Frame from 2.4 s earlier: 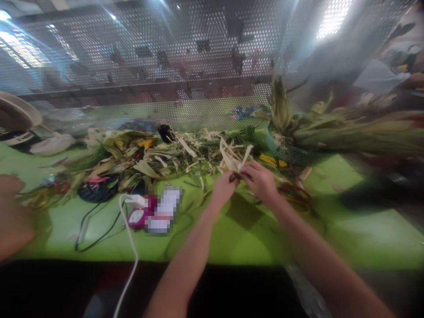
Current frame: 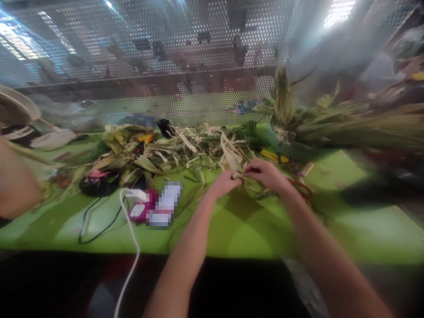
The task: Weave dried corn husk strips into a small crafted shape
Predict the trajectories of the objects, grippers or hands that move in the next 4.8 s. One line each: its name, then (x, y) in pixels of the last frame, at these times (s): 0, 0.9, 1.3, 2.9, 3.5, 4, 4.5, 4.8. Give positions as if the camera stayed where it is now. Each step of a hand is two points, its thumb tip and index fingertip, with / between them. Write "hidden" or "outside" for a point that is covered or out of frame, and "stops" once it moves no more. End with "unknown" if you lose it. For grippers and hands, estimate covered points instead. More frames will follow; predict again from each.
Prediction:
woven dried corn husk strips: (238, 176) (237, 176) (236, 174) (232, 170) (236, 166) (238, 167) (241, 173) (243, 175)
left hand: (241, 182)/(240, 183) (244, 186)/(240, 187) (244, 183)/(240, 184) (234, 165)/(233, 167) (234, 163)/(234, 167) (240, 168)/(239, 171) (245, 180)/(245, 181) (247, 183)/(247, 184)
right hand: (245, 174)/(243, 174) (241, 177)/(239, 178) (242, 177)/(238, 177) (235, 178)/(234, 179) (241, 167)/(242, 164) (242, 166)/(243, 169) (244, 167)/(245, 159) (241, 170)/(243, 172)

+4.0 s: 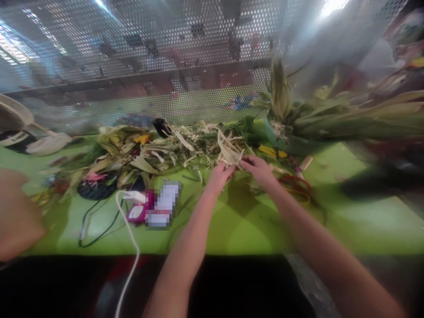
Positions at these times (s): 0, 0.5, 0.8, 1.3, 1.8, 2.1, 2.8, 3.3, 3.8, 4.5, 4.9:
woven dried corn husk strips: (235, 164) (239, 170) (241, 172) (242, 172) (241, 168) (229, 165) (226, 168) (231, 165) (233, 165) (244, 170) (234, 165)
left hand: (238, 164)/(236, 168) (243, 177)/(242, 177) (245, 180)/(245, 181) (249, 181)/(249, 182) (241, 167)/(244, 171) (229, 159)/(230, 157) (223, 159)/(225, 163) (235, 162)/(234, 164) (237, 164)/(234, 166) (244, 169)/(245, 176) (235, 162)/(235, 165)
right hand: (239, 163)/(240, 165) (241, 164)/(242, 156) (238, 167)/(241, 168) (243, 160)/(245, 159) (245, 157)/(248, 157) (233, 171)/(237, 171) (236, 175)/(236, 178) (236, 169)/(237, 168) (244, 163)/(244, 164) (244, 157)/(249, 162) (238, 166)/(241, 168)

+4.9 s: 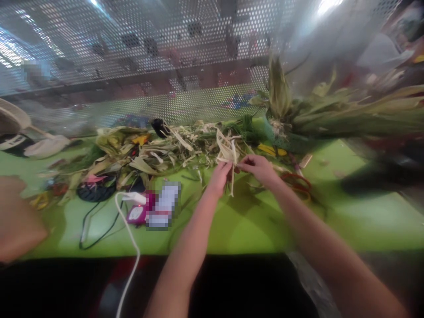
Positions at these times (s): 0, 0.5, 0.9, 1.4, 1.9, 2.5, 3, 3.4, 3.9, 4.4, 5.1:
right hand: (238, 166)/(241, 167) (238, 164)/(242, 167) (240, 163)/(243, 160) (234, 172)/(235, 175) (238, 169)/(239, 172) (239, 165)/(239, 163) (240, 164)/(240, 162) (237, 166)/(240, 165) stops

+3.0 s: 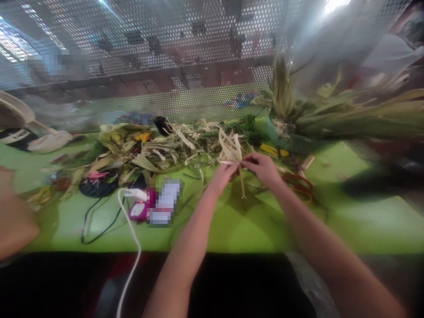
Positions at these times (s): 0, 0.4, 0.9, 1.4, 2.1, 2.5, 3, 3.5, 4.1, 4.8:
woven dried corn husk strips: (238, 163) (235, 161) (235, 163) (238, 162) (239, 163) (239, 163) (241, 165) (243, 167) (235, 164) (204, 150)
left hand: (240, 164)/(239, 169) (235, 161)/(234, 164) (237, 162)/(232, 168) (240, 163)/(236, 168) (239, 165)/(239, 165) (240, 165)/(239, 169) (245, 168)/(244, 171) (246, 168)/(245, 173) (237, 161)/(235, 166) (205, 148)/(207, 151)
right hand: (242, 164)/(242, 162) (239, 165)/(242, 165) (241, 166)/(241, 166) (238, 164)/(240, 165) (240, 165)/(241, 166) (243, 162)/(246, 165) (242, 162)/(244, 161) (242, 160)/(245, 162) (239, 168)/(242, 170) (262, 197)/(257, 191)

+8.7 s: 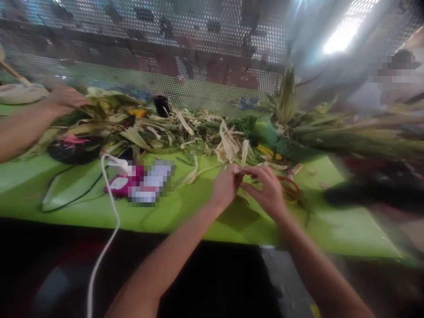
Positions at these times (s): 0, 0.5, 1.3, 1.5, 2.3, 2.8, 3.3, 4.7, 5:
woven dried corn husk strips: (241, 168) (243, 171) (246, 171) (244, 170) (248, 172) (250, 172) (246, 171) (242, 167) (244, 172)
left hand: (242, 173)/(242, 178) (245, 174)/(243, 179) (246, 170)/(246, 175) (244, 169)/(243, 175) (249, 175)/(248, 177) (254, 178)/(251, 179) (248, 172)/(246, 178) (240, 169)/(239, 176) (244, 174)/(240, 181)
right hand: (245, 182)/(243, 171) (252, 176)/(251, 176) (251, 177)/(251, 177) (252, 178)/(248, 173) (252, 175)/(254, 180) (254, 173)/(257, 180) (250, 176)/(251, 178) (252, 175)/(250, 173) (253, 178)/(248, 175)

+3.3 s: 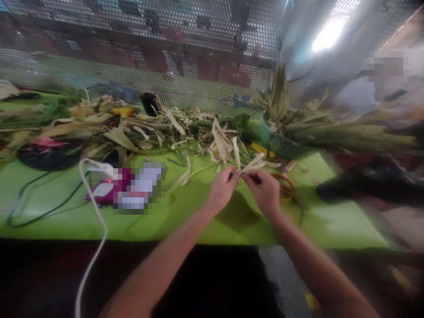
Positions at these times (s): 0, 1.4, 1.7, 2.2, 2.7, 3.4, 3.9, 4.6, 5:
woven dried corn husk strips: (240, 170) (236, 167) (238, 172) (245, 174) (244, 173) (241, 177) (240, 179) (238, 183) (239, 179)
left hand: (242, 172)/(240, 178) (234, 169)/(233, 176) (239, 174)/(235, 181) (246, 183)/(240, 188) (245, 181)/(244, 185) (243, 183)/(239, 187) (240, 185)/(235, 189) (239, 189)/(236, 192) (237, 186)/(234, 189)
right hand: (245, 176)/(245, 178) (246, 175)/(244, 173) (247, 177)/(242, 175) (246, 174)/(250, 176) (248, 173)/(255, 177) (247, 179)/(247, 179) (247, 180)/(244, 181) (244, 183)/(240, 184) (246, 179)/(245, 179)

